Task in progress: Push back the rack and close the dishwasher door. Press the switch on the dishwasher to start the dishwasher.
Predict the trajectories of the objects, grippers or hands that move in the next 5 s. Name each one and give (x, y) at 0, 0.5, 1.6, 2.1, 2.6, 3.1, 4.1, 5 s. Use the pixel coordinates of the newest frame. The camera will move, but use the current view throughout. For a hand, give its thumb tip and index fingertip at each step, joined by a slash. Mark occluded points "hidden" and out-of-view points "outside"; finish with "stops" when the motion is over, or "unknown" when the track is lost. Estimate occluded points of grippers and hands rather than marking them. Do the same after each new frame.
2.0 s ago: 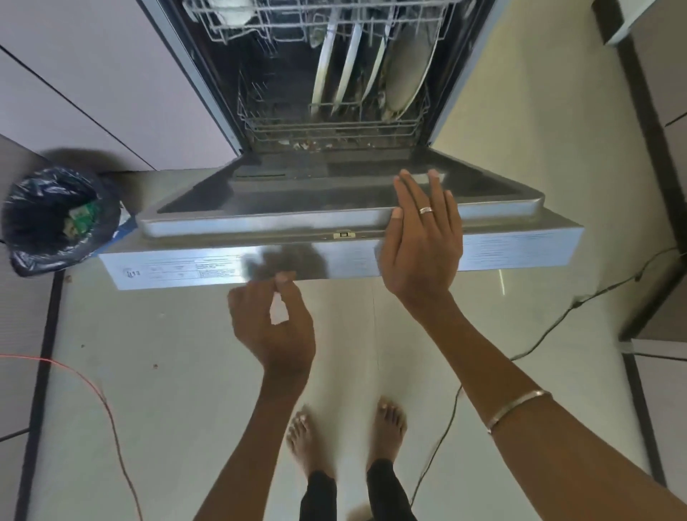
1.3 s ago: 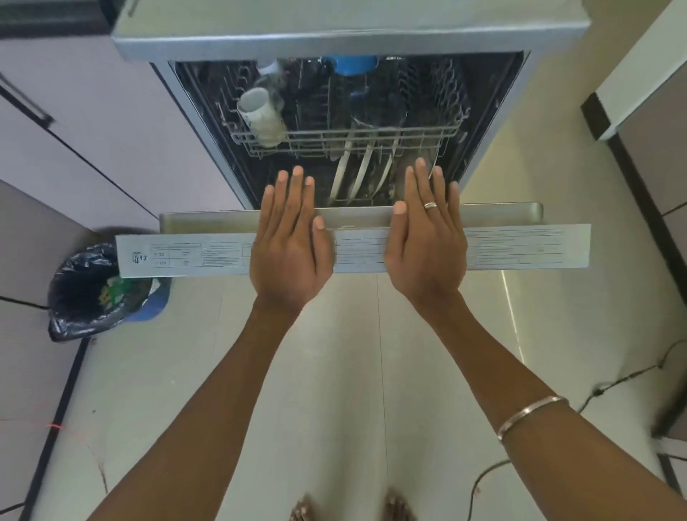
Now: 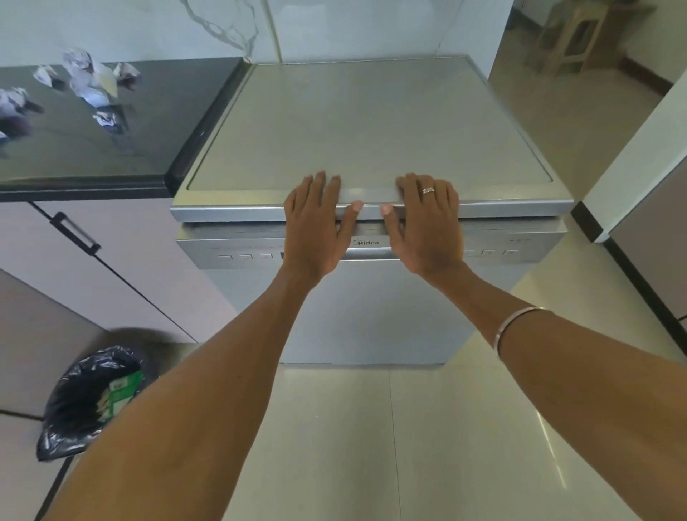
silver dishwasher door: (367, 290) (366, 293) (366, 293) (364, 299) (356, 303) stops
left hand: (355, 203)/(334, 183) (352, 250)/(334, 190) (335, 213)/(335, 190) (332, 210)/(332, 189) (338, 201)/(334, 198) (267, 91)/(266, 91) outside outside
right hand: (390, 200)/(406, 185) (373, 244)/(402, 186) (404, 205)/(403, 185) (404, 209)/(403, 181) (399, 192)/(408, 189) (365, 81)/(377, 92) outside outside

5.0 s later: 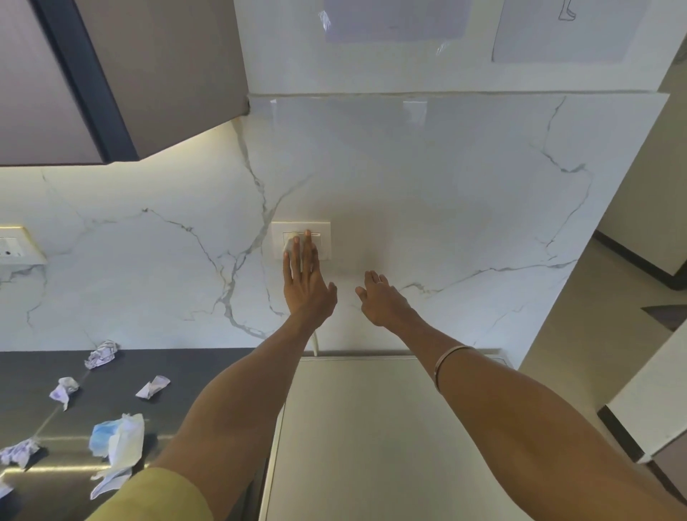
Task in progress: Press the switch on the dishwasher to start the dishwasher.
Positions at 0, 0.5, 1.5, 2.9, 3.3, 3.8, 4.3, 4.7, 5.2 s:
left hand: (332, 281)/(307, 243) (318, 295)/(310, 253) (326, 376)/(310, 342) outside outside outside outside outside outside
right hand: (363, 289)/(370, 274) (365, 292)/(373, 275) (383, 366)/(393, 339) outside outside outside outside outside outside

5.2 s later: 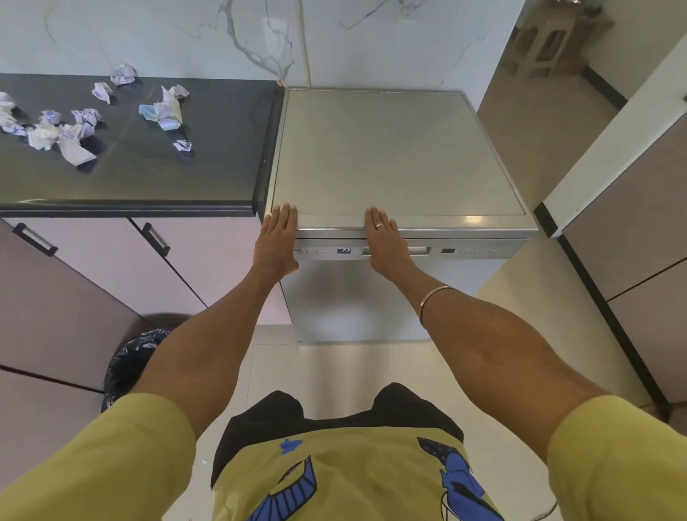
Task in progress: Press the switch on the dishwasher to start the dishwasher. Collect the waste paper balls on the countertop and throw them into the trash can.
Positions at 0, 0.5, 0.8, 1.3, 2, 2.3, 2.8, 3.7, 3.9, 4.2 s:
left hand: (299, 266)/(291, 209) (311, 247)/(287, 210) (293, 219)/(284, 202) (280, 194)/(272, 179) (183, 199)/(173, 185) (129, 198)/(118, 186) (100, 172)/(87, 164) (76, 126)/(71, 118) (76, 122)/(75, 113) (89, 123)/(94, 117)
right hand: (373, 252)/(374, 209) (368, 239)/(374, 207) (371, 220)/(379, 196) (364, 193)/(377, 185) (266, 181)/(277, 168) (222, 178)/(223, 176) (174, 143)/(183, 130) (156, 132)/(173, 113) (163, 138)/(180, 121) (166, 138)/(182, 133)

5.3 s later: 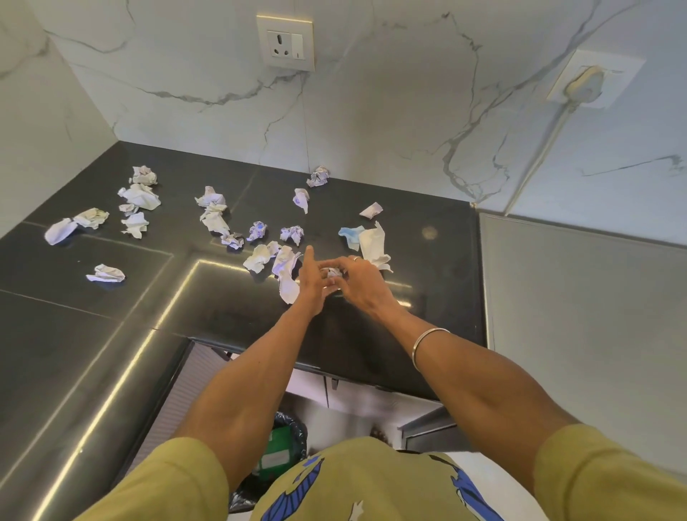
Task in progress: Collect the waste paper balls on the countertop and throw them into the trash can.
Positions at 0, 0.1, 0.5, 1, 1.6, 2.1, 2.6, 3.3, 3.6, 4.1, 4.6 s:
small crumpled paper ball: (333, 274) (329, 276) (329, 282) (327, 287) (331, 284) hidden hidden hidden hidden hidden hidden
large crumpled white paper: (374, 245) (374, 245) (374, 245) (373, 244) (354, 253) (323, 264) (299, 257) (308, 245) (306, 243) (315, 244) (323, 243)
crumpled blue paper: (351, 236) (351, 236) (351, 236) (351, 236) (351, 236) (351, 236) (351, 236) (339, 242) (339, 245) (312, 261) (327, 261)
left hand: (312, 247)/(337, 264) (314, 249)/(340, 264) (320, 264)/(336, 271) (321, 269)/(340, 275) (326, 263)/(342, 269) (320, 267)/(329, 265) (293, 259)/(296, 254) (299, 243)/(298, 241) (315, 250)/(301, 249) (316, 259)/(314, 260) (309, 244)/(321, 245)
right hand: (332, 276)/(333, 266) (326, 280)/(330, 267) (342, 259)/(348, 251) (368, 276)/(372, 250) (369, 261)/(359, 248) (324, 285)/(323, 275) (341, 258)/(348, 249) (347, 246)/(343, 242) (345, 245)/(344, 239) (319, 266)/(316, 259) (345, 240)/(341, 246)

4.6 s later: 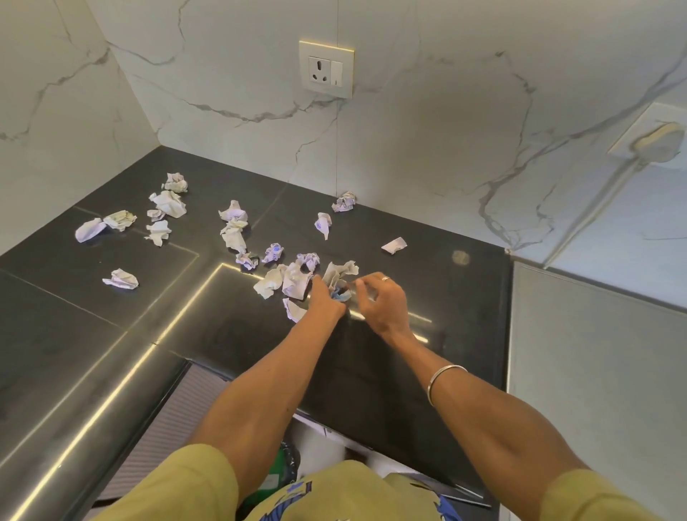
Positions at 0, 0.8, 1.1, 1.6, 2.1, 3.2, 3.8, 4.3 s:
large crumpled white paper: (339, 275) (337, 265) (337, 264) (310, 253) (236, 274) (252, 295) (244, 295) (241, 289)
small pinkish paper scrap: (394, 245) (385, 254) (377, 261) (314, 281) (246, 294) hidden hidden hidden
left hand: (323, 276)/(335, 280) (319, 261)/(331, 269) (316, 261)/(331, 268) (290, 252)/(311, 255) (230, 281)/(234, 280) (241, 294)/(252, 287) (233, 293)/(245, 288) (229, 287)/(242, 286)
right hand: (359, 282)/(355, 286) (385, 260)/(385, 250) (377, 264)/(379, 261) (322, 285)/(313, 277) (279, 282)/(281, 278) (274, 292)/(267, 284) (280, 286)/(272, 288) (294, 299)/(287, 281)

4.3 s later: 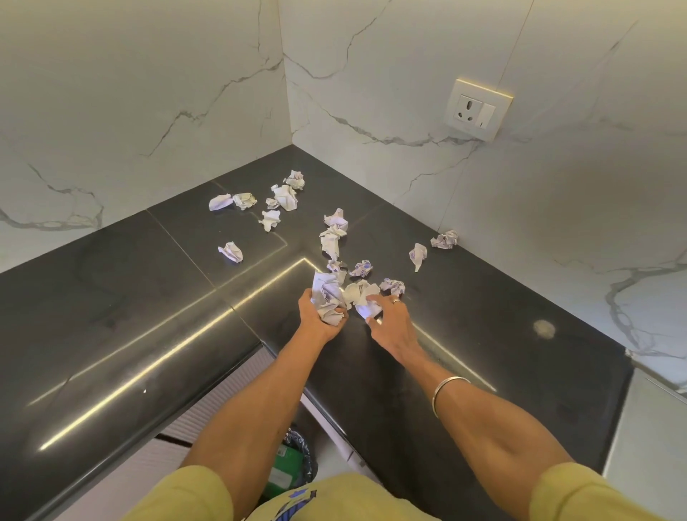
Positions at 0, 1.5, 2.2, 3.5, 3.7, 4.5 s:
large crumpled white paper: (327, 295) (337, 299) (322, 295) (322, 300) (320, 305) (265, 355)
crumpled lavender-white paper: (367, 307) (333, 308) (317, 305) (317, 310) (315, 313) (273, 346)
purple-printed paper ball: (393, 287) (393, 287) (393, 287) (397, 292) (395, 295) (306, 333)
left hand: (318, 290)/(330, 293) (331, 293)/(346, 296) (315, 288)/(326, 289) (316, 290)/(328, 294) (312, 297)/(326, 299) (259, 346)/(270, 353)
right hand: (370, 321)/(369, 301) (338, 314)/(339, 307) (356, 330)/(361, 314) (404, 302)/(388, 294) (400, 302)/(385, 295) (302, 338)/(292, 331)

